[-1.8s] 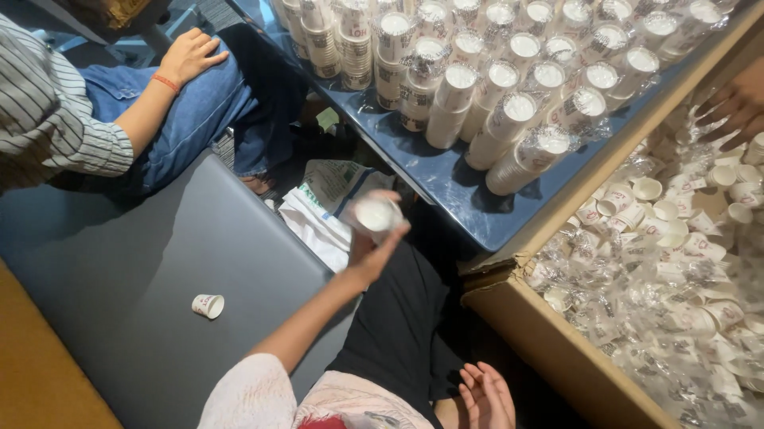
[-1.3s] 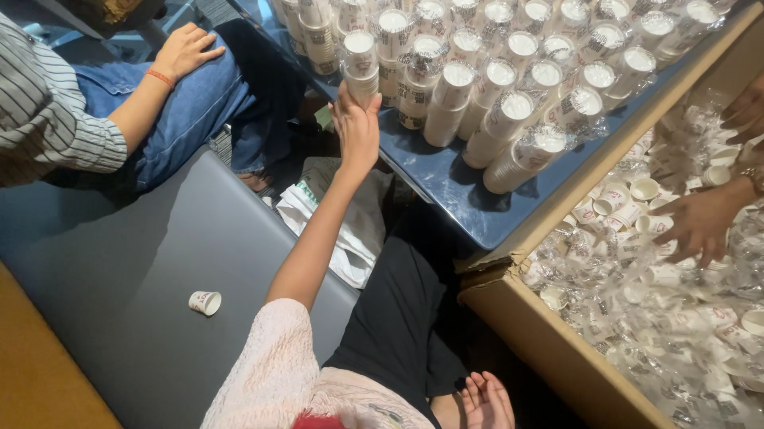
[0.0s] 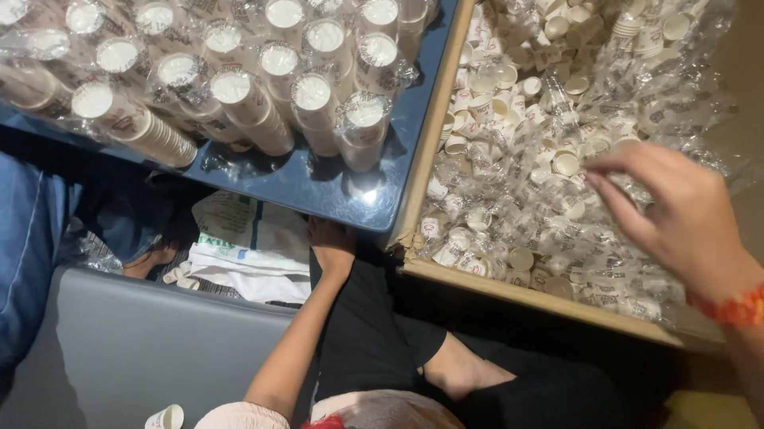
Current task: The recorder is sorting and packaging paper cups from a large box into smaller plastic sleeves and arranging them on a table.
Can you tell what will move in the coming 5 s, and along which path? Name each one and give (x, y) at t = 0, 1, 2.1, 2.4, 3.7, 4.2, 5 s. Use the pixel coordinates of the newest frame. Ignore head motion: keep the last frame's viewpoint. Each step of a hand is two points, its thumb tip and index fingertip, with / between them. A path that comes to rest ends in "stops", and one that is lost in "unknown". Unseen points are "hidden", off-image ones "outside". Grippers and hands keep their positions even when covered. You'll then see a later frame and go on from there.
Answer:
left hand: (352, 217)/(327, 207) (350, 218)/(337, 216) (350, 217)/(337, 214) (350, 216)/(337, 214) (353, 226)/(339, 222) stops
right hand: (592, 181)/(589, 171) (445, 163)/(437, 153) (448, 159)/(443, 156) (465, 149)/(447, 137) (471, 157)/(469, 149) (464, 169)/(466, 162) (458, 149)/(462, 150)

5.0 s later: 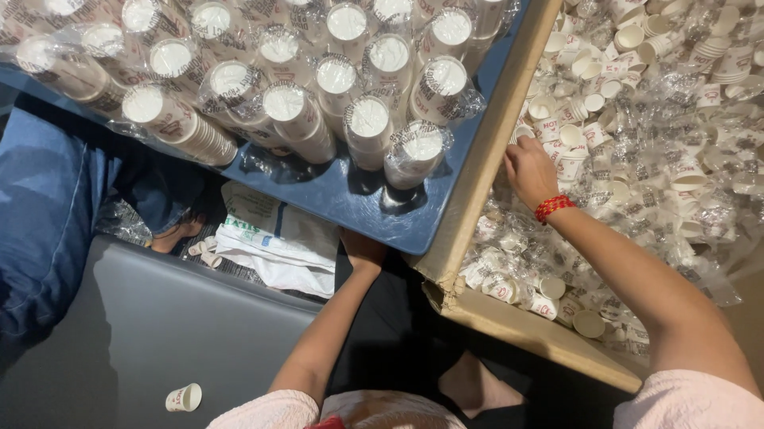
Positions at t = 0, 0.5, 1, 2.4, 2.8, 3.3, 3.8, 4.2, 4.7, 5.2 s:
left hand: (382, 223)/(369, 217) (384, 224)/(370, 215) (386, 212)/(374, 206) (384, 218)/(372, 210) (386, 220)/(372, 212) (387, 223)/(372, 211) (388, 222)/(373, 213) (387, 226)/(370, 210) (384, 220)/(365, 207) (401, 327)/(391, 312)
right hand: (505, 156)/(510, 157) (496, 157)/(489, 141) (502, 138)/(501, 119) (522, 136)/(513, 128) (586, 126)/(584, 116) (565, 135)/(559, 128) (601, 117)/(616, 96) (571, 135)/(585, 114) (531, 166)/(540, 147) (598, 253)/(614, 210)

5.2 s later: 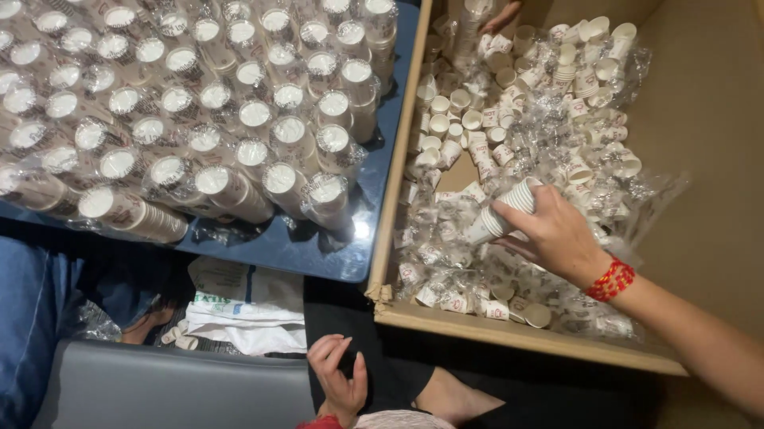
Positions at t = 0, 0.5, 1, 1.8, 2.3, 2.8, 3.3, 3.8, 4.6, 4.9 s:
stack of nested white paper cups: (501, 212) (504, 249) (495, 248) (496, 258) (489, 256) (489, 259) (488, 260) (486, 263) stops
left hand: (356, 347)/(342, 333) (521, 280)/(502, 195) (517, 269)/(506, 204) (518, 284)/(503, 226) (498, 281)/(484, 231) (499, 282)/(478, 233) (498, 284)/(478, 237) (498, 284)/(475, 247) stops
right hand: (498, 243)/(495, 205) (512, 253)/(514, 205) (532, 236)/(518, 201) (530, 248)/(515, 219) (518, 252)/(502, 219) (515, 255)/(502, 230) (509, 256)/(498, 238) (504, 261)/(494, 245) (497, 265)/(490, 250) (498, 264)/(490, 252)

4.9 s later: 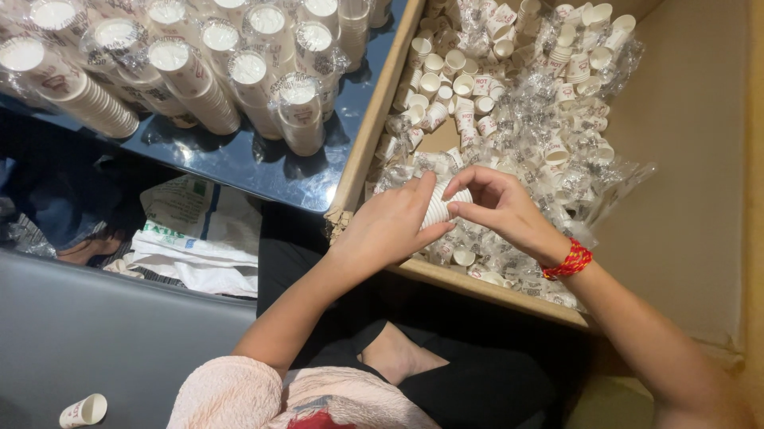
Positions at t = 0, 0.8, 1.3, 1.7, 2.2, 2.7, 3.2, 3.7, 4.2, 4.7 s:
left hand: (451, 226)/(428, 189) (445, 224)/(425, 193) (447, 226)/(429, 195) (446, 228)/(428, 195) (444, 231)/(428, 194) (444, 231)/(426, 200) (440, 238)/(427, 199) (438, 244)/(426, 199) (430, 237)/(438, 164) (430, 231)/(439, 161)
right hand: (454, 207)/(448, 195) (446, 209)/(442, 203) (451, 212)/(447, 203) (447, 213)/(446, 206) (442, 217)/(440, 212) (441, 219)/(439, 215) (439, 219)/(435, 212) (438, 220)/(435, 214) (443, 213)/(443, 205) (442, 212)/(440, 204)

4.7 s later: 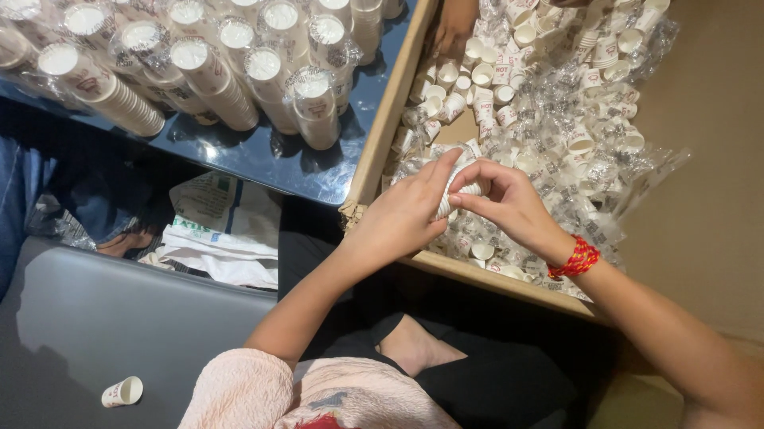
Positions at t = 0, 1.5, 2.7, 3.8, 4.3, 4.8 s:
white paper cup with red print: hidden hidden hidden (463, 132) (463, 161) (465, 161)
right hand: (457, 200)/(455, 192) (443, 211)/(451, 195) (460, 237)/(453, 231) (469, 140)/(470, 138) (477, 172)/(461, 170) (482, 168)/(465, 164)

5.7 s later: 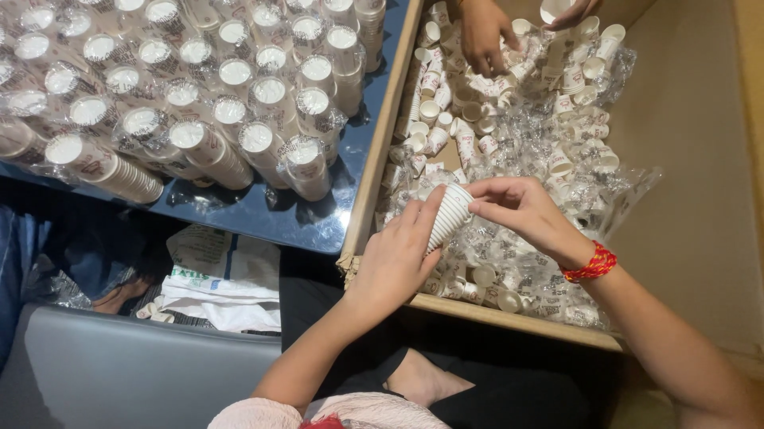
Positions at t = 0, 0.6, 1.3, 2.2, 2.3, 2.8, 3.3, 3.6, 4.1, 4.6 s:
stack of nested white paper cups: (446, 218) (446, 224) (446, 210) (450, 207) (451, 210) (460, 214) (463, 215) (467, 215) (474, 207) (468, 231)
white paper cup with red print: hidden hidden hidden hidden (469, 195) (495, 172) (480, 201) (486, 203) (494, 192) hidden
left hand: (438, 255)/(438, 183) (434, 257)/(454, 192) (430, 241)/(457, 178) (439, 235)/(462, 178) (439, 238)/(463, 179) (444, 247)/(472, 180) (454, 246)/(485, 181) (446, 247)/(480, 183) (445, 246)/(480, 186) (448, 261)/(487, 206)
right hand: (475, 205)/(460, 196) (487, 168)/(473, 178) (449, 226)/(443, 218) (466, 218)/(454, 201) (462, 208)/(460, 188) (516, 186)/(513, 163) (489, 220)/(488, 208) (493, 217)/(481, 193) (502, 209)/(500, 183) (481, 253)/(474, 180)

